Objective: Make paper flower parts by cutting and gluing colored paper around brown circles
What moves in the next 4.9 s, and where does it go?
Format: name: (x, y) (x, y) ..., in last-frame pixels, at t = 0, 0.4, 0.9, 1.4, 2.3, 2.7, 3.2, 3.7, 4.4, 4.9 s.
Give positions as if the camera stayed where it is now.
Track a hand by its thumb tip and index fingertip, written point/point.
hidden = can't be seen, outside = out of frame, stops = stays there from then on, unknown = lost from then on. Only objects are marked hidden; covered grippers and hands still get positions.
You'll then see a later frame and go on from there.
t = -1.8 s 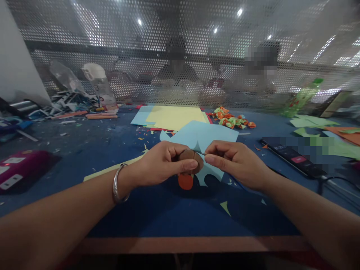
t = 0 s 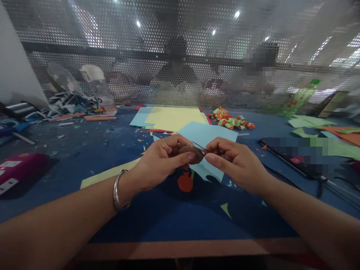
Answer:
brown circle: (191, 154) (192, 155) (196, 166) (191, 183) stops
small metal snips: (204, 151) (204, 152) (208, 142) (209, 141) (205, 147) (207, 145) (206, 160) (200, 159) stops
light blue paper sheet with cutouts: (202, 140) (202, 140) (202, 140) (202, 140) (188, 133) (192, 133) stops
light blue paper circle: hidden hidden hidden hidden (175, 167) (175, 167) (176, 167) (184, 152) (192, 158) (193, 158)
left hand: (201, 156)/(193, 154) (201, 156)/(193, 154) (205, 167)/(200, 168) (194, 167)/(197, 160) (157, 134)/(159, 121) (177, 145)/(176, 142) (178, 170)/(172, 164) (188, 152)/(182, 147) (195, 155)/(194, 161) (198, 162)/(197, 163)
right hand: (204, 156)/(208, 160) (204, 156)/(210, 162) (208, 146)/(212, 152) (208, 145)/(213, 150) (203, 150)/(209, 152) (203, 149)/(211, 150) (202, 163)/(214, 163) (202, 160)/(205, 153) (200, 160)/(201, 164) (200, 159)/(202, 162)

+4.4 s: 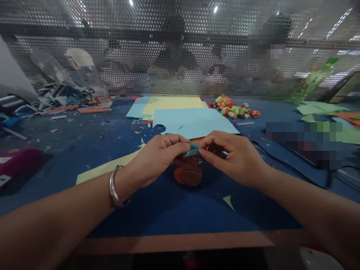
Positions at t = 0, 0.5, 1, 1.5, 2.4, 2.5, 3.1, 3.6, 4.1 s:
light blue paper circle: (192, 149) (193, 149) (195, 149) (195, 147) (192, 151) (194, 150) (192, 156) (185, 147) (189, 150)
left hand: (196, 147)/(194, 152) (199, 153)/(197, 155) (200, 152)/(196, 157) (200, 149)/(197, 153) (186, 159)/(183, 160) (182, 156)/(178, 158) (197, 157)/(194, 153) (194, 144)/(183, 145) (196, 146)/(192, 145)
right hand: (201, 151)/(202, 155) (200, 151)/(203, 153) (201, 149)/(205, 150) (199, 153)/(204, 157) (199, 156)/(204, 161) (201, 153)/(207, 160) (200, 162)/(202, 165) (204, 154)/(199, 152) (201, 160)/(192, 163)

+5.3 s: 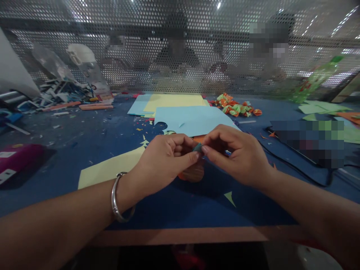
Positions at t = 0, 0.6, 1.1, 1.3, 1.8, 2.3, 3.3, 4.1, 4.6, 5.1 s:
light blue paper circle: (198, 149) (198, 149) (195, 151) (195, 152) (198, 155) (206, 151) (204, 161) stops
orange paper circle: (182, 175) (182, 175) (182, 175) (182, 175) (182, 175) (182, 175) (187, 148) (194, 148) (196, 149) (198, 149)
left hand: (208, 157)/(201, 155) (203, 156)/(199, 158) (202, 159)/(198, 162) (207, 160)/(200, 166) (209, 163)/(199, 173) (181, 162)/(183, 160) (195, 148)/(191, 145) (196, 150)/(197, 146) (209, 160)/(198, 151) (205, 152)/(198, 153)
right hand: (205, 149)/(206, 151) (202, 149)/(205, 151) (200, 151)/(205, 153) (201, 152)/(206, 153) (201, 153)/(208, 156) (210, 148)/(214, 150) (208, 150)/(210, 147) (206, 154)/(205, 157) (207, 150)/(209, 153) (206, 151)/(208, 153)

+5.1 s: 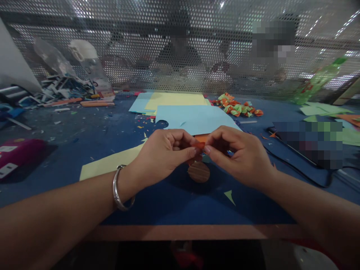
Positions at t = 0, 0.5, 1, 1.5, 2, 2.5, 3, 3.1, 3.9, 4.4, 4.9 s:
orange paper circle: (199, 147) (199, 145) (198, 146) (194, 152) (196, 147) (197, 150) (193, 142) (192, 142) (197, 146) (198, 148) (196, 151)
left hand: (206, 150)/(200, 151) (206, 150)/(198, 151) (204, 151)/(199, 153) (197, 158)/(191, 160) (196, 151)/(194, 139) (197, 155)/(198, 152) (198, 146)/(196, 145) (198, 146)/(196, 146) (201, 158)/(200, 158) (201, 157)/(199, 159) (197, 158)/(197, 159)
right hand: (207, 149)/(209, 152) (204, 149)/(204, 148) (204, 150)/(203, 153) (203, 156)/(203, 160) (207, 153)/(206, 156) (207, 158)/(208, 161) (204, 154)/(199, 150) (204, 154)/(198, 153) (204, 150)/(206, 153) (201, 150)/(202, 148) (201, 152)/(202, 153)

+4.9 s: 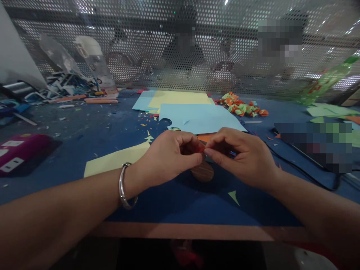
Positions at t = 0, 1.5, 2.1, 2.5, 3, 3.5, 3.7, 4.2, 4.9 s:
light blue paper circle: (209, 158) (209, 158) (209, 158) (209, 158) (212, 147) (210, 138) (210, 137) (209, 131) (210, 129)
orange paper circle: (202, 150) (206, 146) (206, 146) (212, 137) (215, 134) (213, 137) (212, 134) (210, 141) (209, 140)
left hand: (202, 157)/(202, 158) (206, 149)/(202, 158) (206, 149)/(201, 156) (202, 158)/(202, 154) (205, 153)/(207, 152) (209, 145)/(207, 146) (211, 130)/(205, 138) (210, 135)/(201, 129) (208, 132)/(201, 123)
right hand: (206, 151)/(207, 152) (206, 143)/(213, 152) (206, 144)/(209, 151) (217, 133)/(220, 140) (223, 130)/(224, 137) (219, 135)/(219, 140) (218, 137)/(216, 140) (216, 144)/(215, 147) (216, 143)/(213, 142)

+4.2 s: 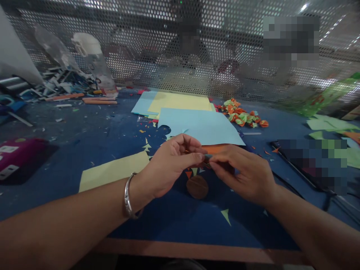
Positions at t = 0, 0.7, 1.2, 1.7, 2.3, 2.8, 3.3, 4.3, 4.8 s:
light blue paper circle: (207, 157) (208, 154) (210, 154) (213, 155) (215, 154) (209, 153) (208, 151) (208, 150) (204, 149)
orange paper circle: (208, 160) (207, 160) (208, 159) (210, 161) (212, 161) (209, 156) (208, 155) (208, 153) (206, 153)
left hand: (208, 156)/(199, 147) (206, 153)/(199, 141) (208, 152)/(200, 143) (211, 154)/(203, 148) (211, 155)/(209, 154) (211, 159)/(202, 153) (211, 155)/(201, 156) (211, 154)/(202, 159) (210, 157)/(200, 156)
right hand: (214, 163)/(212, 167) (213, 163)/(210, 161) (212, 162)/(215, 163) (210, 160)/(209, 157) (210, 159)/(212, 163) (209, 159)/(213, 163) (209, 157)/(210, 162) (210, 155)/(210, 160) (209, 155)/(207, 158)

